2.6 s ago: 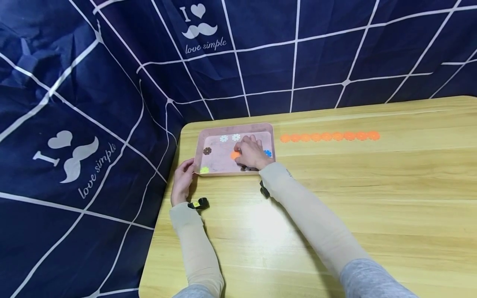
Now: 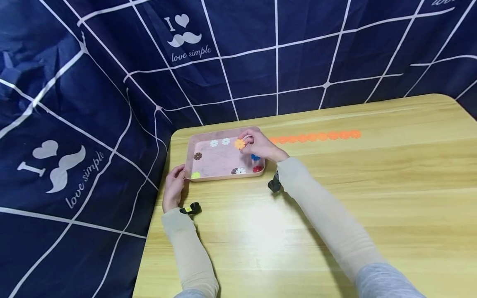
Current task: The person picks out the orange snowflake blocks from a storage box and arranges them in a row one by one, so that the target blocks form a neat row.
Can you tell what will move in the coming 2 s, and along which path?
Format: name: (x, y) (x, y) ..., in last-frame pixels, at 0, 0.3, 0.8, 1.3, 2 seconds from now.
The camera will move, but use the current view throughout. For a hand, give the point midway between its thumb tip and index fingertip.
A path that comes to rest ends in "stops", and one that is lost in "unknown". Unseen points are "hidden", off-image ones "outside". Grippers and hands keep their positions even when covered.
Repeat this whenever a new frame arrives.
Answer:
orange snowflake block: (240, 144) (245, 142) (266, 131) (301, 121) hidden
right hand: (247, 146) (252, 142) (273, 132) (308, 122) unknown

